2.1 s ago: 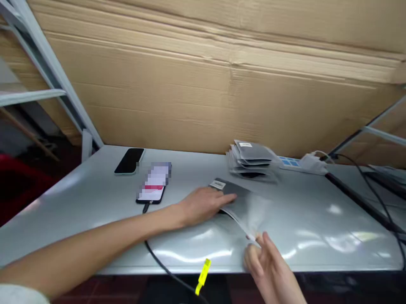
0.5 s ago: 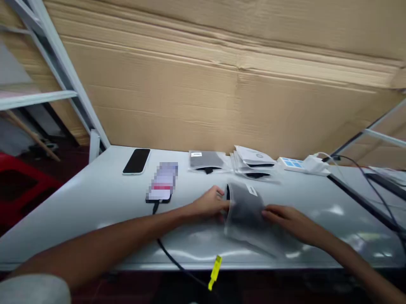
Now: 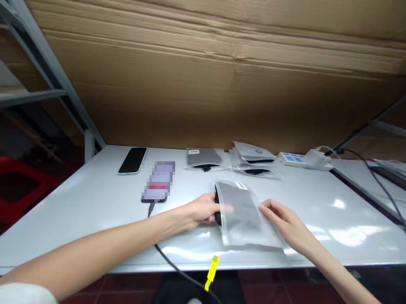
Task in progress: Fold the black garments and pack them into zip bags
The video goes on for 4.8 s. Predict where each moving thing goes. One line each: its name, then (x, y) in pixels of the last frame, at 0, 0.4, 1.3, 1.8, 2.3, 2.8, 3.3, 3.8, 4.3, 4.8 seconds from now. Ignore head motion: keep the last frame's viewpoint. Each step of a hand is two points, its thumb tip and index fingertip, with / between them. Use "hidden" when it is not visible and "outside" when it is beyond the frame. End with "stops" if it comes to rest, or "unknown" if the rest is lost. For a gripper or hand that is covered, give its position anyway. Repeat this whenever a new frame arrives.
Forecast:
frosted zip bag with barcode label: (246, 215) (291, 209) stops
folded black garment: (236, 210) (214, 207) (213, 203) (212, 204) (216, 209) stops
left hand: (237, 211)/(230, 210) (213, 211)/(210, 201) (207, 209)/(201, 181) (203, 206)/(198, 178) (202, 210)/(205, 194) (203, 210)/(208, 196) stops
right hand: (260, 204)/(264, 216) (308, 206)/(310, 210) (205, 163)/(205, 161) (206, 166)/(204, 163) (203, 177)/(202, 180) stops

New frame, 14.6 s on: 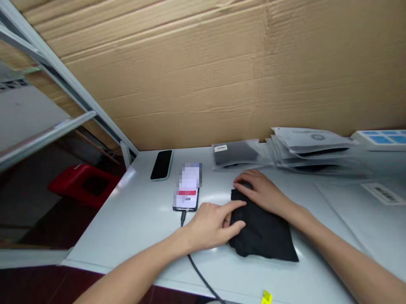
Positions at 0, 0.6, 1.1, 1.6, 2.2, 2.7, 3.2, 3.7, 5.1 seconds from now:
left hand: (241, 225)/(245, 207) (240, 225)/(245, 206) (191, 168)/(197, 168) (181, 171)/(188, 164) (179, 166)/(178, 162) (189, 186)/(184, 176) (187, 198)/(184, 174) (182, 176)/(181, 164) (176, 173)/(186, 169)

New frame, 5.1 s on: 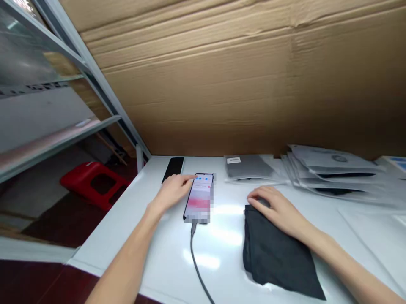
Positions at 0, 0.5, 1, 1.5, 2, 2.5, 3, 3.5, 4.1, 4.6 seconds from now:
left hand: (190, 181)/(198, 178) (191, 185)/(199, 179) (191, 185)/(199, 179) (190, 184)/(198, 177) (189, 182)/(195, 172) (197, 202)/(192, 170) (202, 217)/(201, 173) (193, 179)/(189, 165) (198, 190)/(192, 172) (192, 177)/(191, 169)

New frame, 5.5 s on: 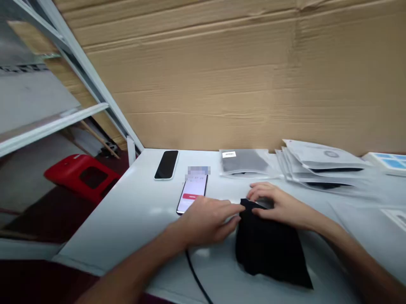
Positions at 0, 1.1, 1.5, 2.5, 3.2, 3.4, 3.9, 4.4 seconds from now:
frosted zip bag with barcode label: (378, 236) (378, 236) (378, 236) outside (358, 302) (354, 294) (358, 287) (328, 280)
folded black garment: (271, 244) (271, 244) (271, 244) (278, 245) (283, 278) (284, 271) (276, 256) (258, 255)
left hand: (236, 217)/(243, 210) (243, 223)/(248, 206) (256, 240)/(258, 222) (277, 236)/(268, 219) (280, 249)/(297, 247) (281, 244)/(298, 236) (281, 235)/(288, 234) (270, 239)/(268, 236)
right hand: (251, 207)/(251, 205) (264, 181)/(260, 184) (345, 209)/(354, 204) (348, 250)/(351, 246) (308, 247)/(317, 255) (311, 253)/(316, 260) (309, 252)/(314, 260) (290, 256)/(291, 264)

